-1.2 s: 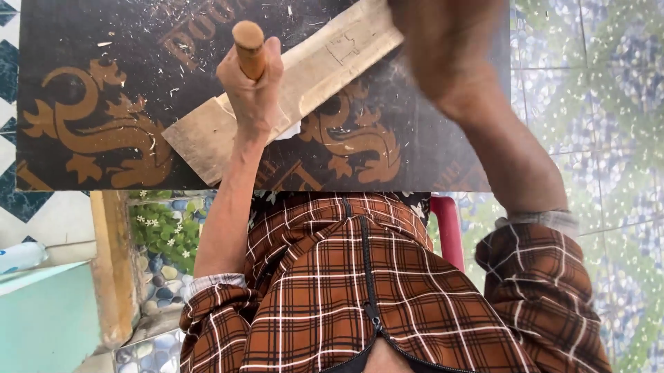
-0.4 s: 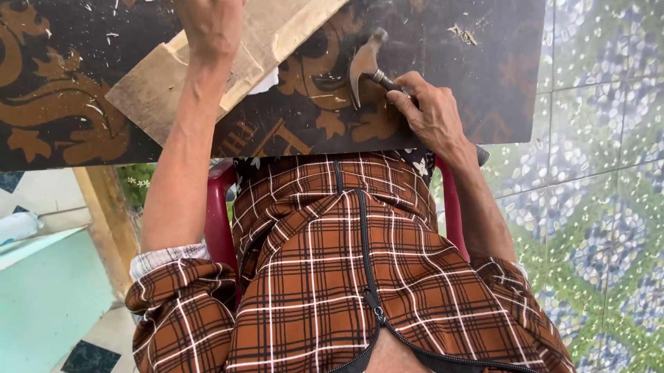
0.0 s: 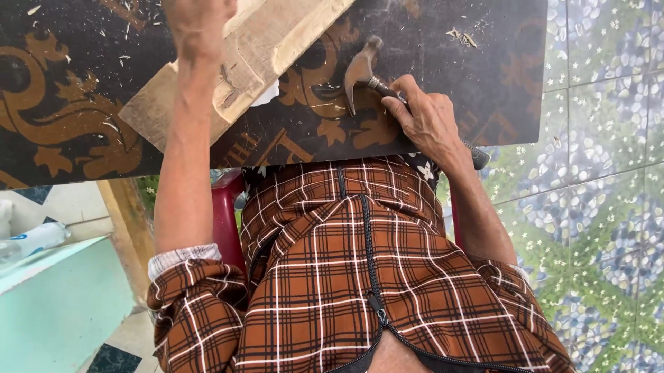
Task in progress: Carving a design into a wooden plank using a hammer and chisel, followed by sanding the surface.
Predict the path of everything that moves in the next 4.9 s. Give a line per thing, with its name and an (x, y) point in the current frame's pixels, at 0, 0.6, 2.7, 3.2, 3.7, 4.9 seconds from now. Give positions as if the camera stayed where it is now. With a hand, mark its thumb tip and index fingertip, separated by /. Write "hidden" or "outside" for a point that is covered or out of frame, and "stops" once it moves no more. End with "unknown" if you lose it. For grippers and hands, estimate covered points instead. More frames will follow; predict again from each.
claw hammer: (387, 92) (390, 92) hidden (377, 33) (395, 91) (394, 92)
wooden-handled chisel: hidden (186, 56) (211, 17) (196, 5) hidden (204, 73)
left hand: outside outside/(133, 22) outside/(239, 30) outside/(229, 5) unknown

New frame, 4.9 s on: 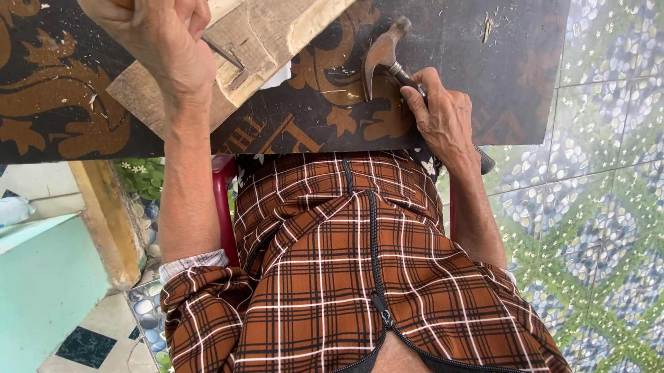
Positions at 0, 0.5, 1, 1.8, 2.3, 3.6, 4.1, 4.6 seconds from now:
claw hammer: (406, 80) (404, 70) outside outside outside (409, 87) stops
wooden-handled chisel: (205, 41) outside outside outside (240, 1) hidden (195, 13) (195, 12)
left hand: outside outside outside outside outside/(254, 12) unknown
right hand: (404, 90)/(416, 89) (410, 76)/(413, 73) outside unknown

